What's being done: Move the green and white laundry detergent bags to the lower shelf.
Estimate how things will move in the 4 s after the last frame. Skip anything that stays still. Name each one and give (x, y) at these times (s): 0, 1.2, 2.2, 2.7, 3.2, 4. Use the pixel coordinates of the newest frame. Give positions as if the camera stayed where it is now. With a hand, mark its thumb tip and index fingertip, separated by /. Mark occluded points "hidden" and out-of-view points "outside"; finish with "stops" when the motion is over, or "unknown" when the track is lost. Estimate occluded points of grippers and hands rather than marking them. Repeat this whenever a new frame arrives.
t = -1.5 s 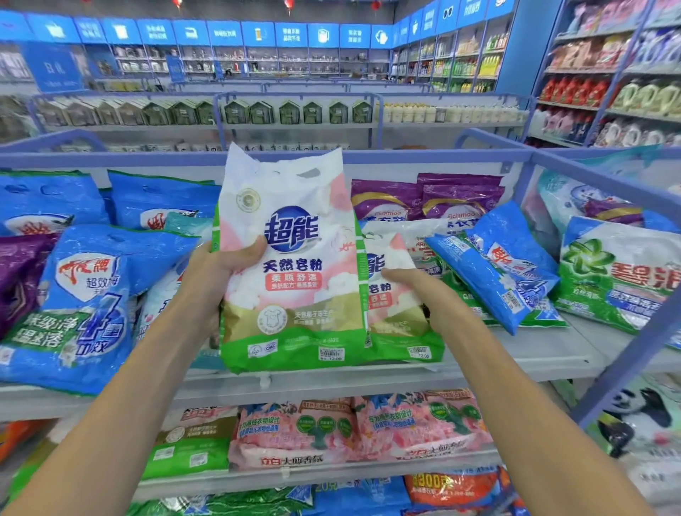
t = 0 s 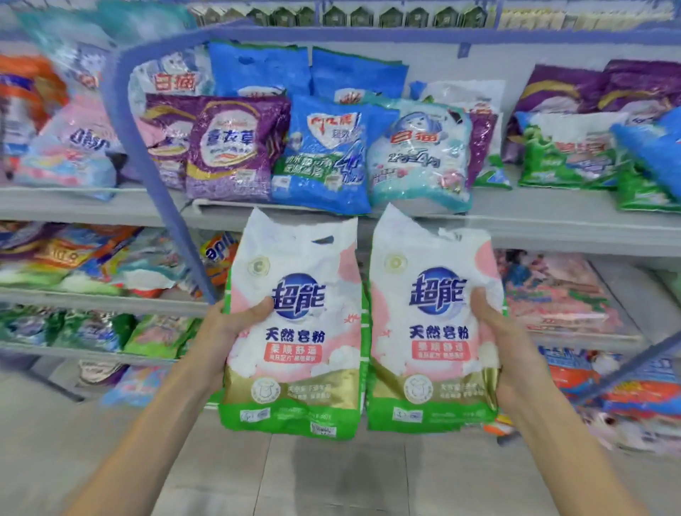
green and white soap powder bag: (295, 325) (278, 265) (282, 260) (287, 257) (284, 252) (284, 289)
green and white soap powder bag: (434, 321) (371, 281) (353, 271) (344, 276) (349, 274) (356, 273)
left hand: (281, 309)/(282, 298) (268, 257)/(274, 257) (297, 316)/(289, 264) (293, 310)/(287, 265) (296, 298)/(289, 263) (302, 312)/(291, 284)
right hand: (472, 291)/(447, 289) (378, 257)/(374, 259) (343, 279)/(360, 259) (330, 307)/(341, 267) (360, 305)/(345, 276) (341, 308)/(350, 284)

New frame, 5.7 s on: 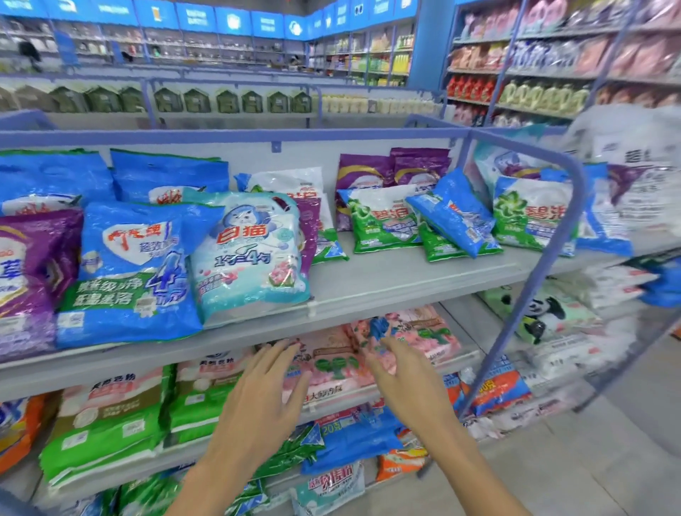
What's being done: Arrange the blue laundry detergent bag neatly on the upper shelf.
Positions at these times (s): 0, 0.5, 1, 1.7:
small blue detergent bag: (454, 213) (454, 213) (457, 211) (440, 205)
left hand: (313, 371)/(303, 337) (449, 277)/(430, 260) (459, 201)/(451, 213) (426, 229)/(438, 217)
right hand: (374, 351)/(381, 339) (495, 264)/(494, 258) (485, 226)/(485, 225) (492, 192)/(457, 206)

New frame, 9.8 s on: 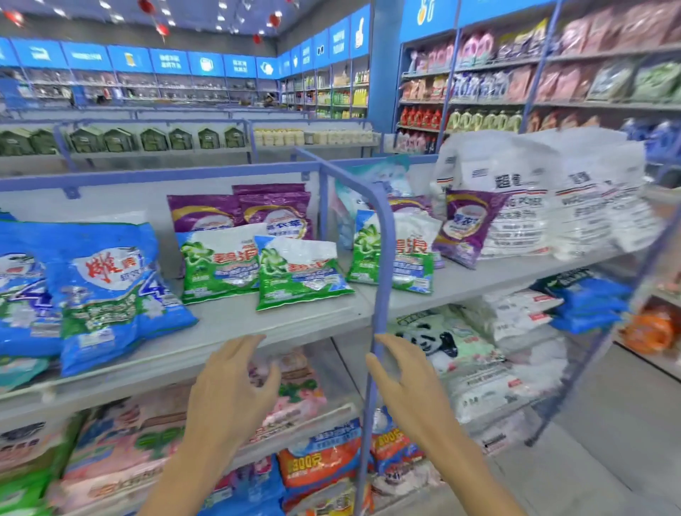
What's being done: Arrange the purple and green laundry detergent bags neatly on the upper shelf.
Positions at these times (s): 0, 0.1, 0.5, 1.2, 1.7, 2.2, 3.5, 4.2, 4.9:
green and white Ariel detergent bag: (396, 250) (396, 250) (396, 250) (391, 250) (423, 252) (484, 250) (393, 309) (307, 288) (157, 262)
purple lavender detergent bag: (412, 211) (412, 211) (412, 211) (412, 211) (412, 211) (406, 229) (276, 306) (234, 269) (246, 283)
left hand: (282, 367)/(270, 338) (322, 368)/(312, 339) (420, 320)/(410, 295) (418, 272)/(394, 252) (416, 269)/(395, 253) (436, 241)/(405, 253) (274, 303)/(274, 319) (234, 285)/(222, 283) (177, 330)/(179, 318)
right hand: (374, 354)/(376, 331) (407, 357)/(409, 335) (457, 321)/(465, 306) (408, 263)/(413, 258) (443, 254)/(447, 244) (512, 248)/(508, 240) (424, 297)/(416, 301) (333, 279)/(327, 276) (187, 251)/(192, 255)

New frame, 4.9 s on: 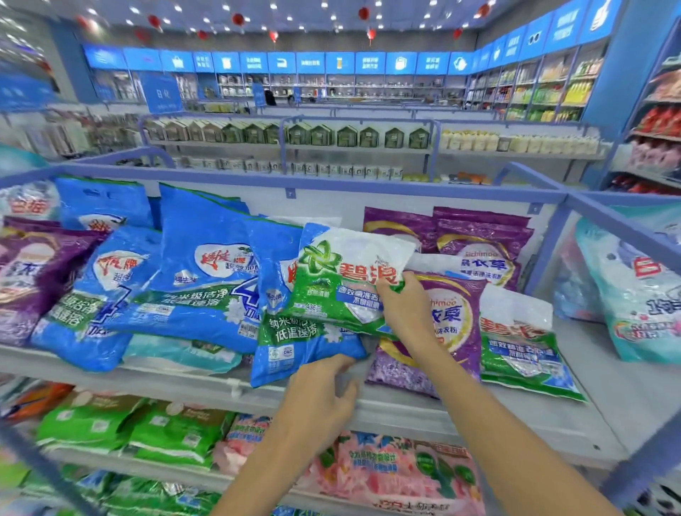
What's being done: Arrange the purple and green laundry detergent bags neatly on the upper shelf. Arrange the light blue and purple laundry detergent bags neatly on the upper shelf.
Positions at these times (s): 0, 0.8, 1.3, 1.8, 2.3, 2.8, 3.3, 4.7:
green and white Ariel detergent bag: (346, 279) (361, 290) stops
light blue cat-print detergent bag: (638, 279) (638, 279) (638, 279) (638, 279) (661, 278) outside outside outside
purple lavender detergent bag: outside outside outside outside outside outside outside (355, 394)
left hand: (356, 375)/(358, 357) (453, 494)/(454, 447) outside outside outside/(622, 310) outside outside outside
right hand: (379, 279)/(382, 283) (548, 478)/(553, 433) outside outside outside outside outside (364, 401)/(359, 399)

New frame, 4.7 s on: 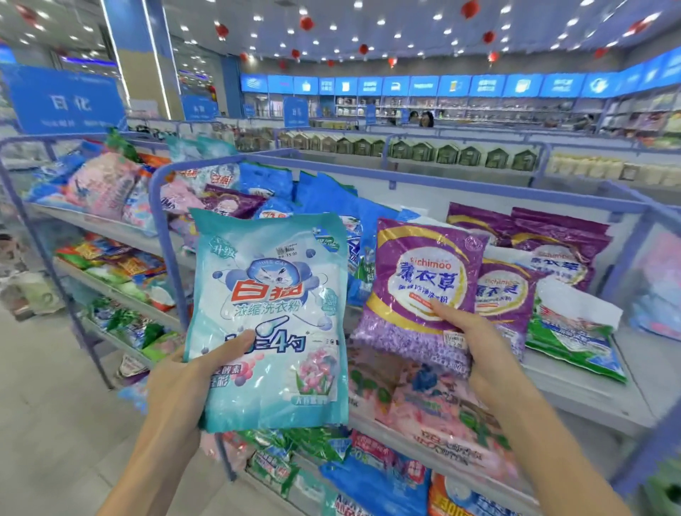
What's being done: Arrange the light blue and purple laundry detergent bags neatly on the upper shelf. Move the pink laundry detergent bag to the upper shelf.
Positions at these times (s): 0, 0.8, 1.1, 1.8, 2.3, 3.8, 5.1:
light blue cat-print detergent bag: (269, 319) (282, 240) (261, 236) (212, 246) (13, 253) (81, 169) (172, 179)
purple lavender detergent bag: (420, 293) (413, 225) (392, 223) stops
pink OMO detergent bag: (181, 197) (181, 197) (181, 197) (181, 197) (181, 197) (174, 215) (152, 215)
left hand: (256, 340)/(245, 335) (267, 256)/(264, 256) (250, 255)/(246, 255) (194, 265)/(193, 265) outside/(17, 282) (71, 180)/(76, 182) (168, 196)/(172, 192)
right hand: (425, 294)/(422, 301) (422, 219)/(433, 223) (402, 219)/(428, 224) (297, 245)/(313, 231) (158, 277)/(175, 265) (134, 210)/(156, 208) (97, 211)/(123, 209)

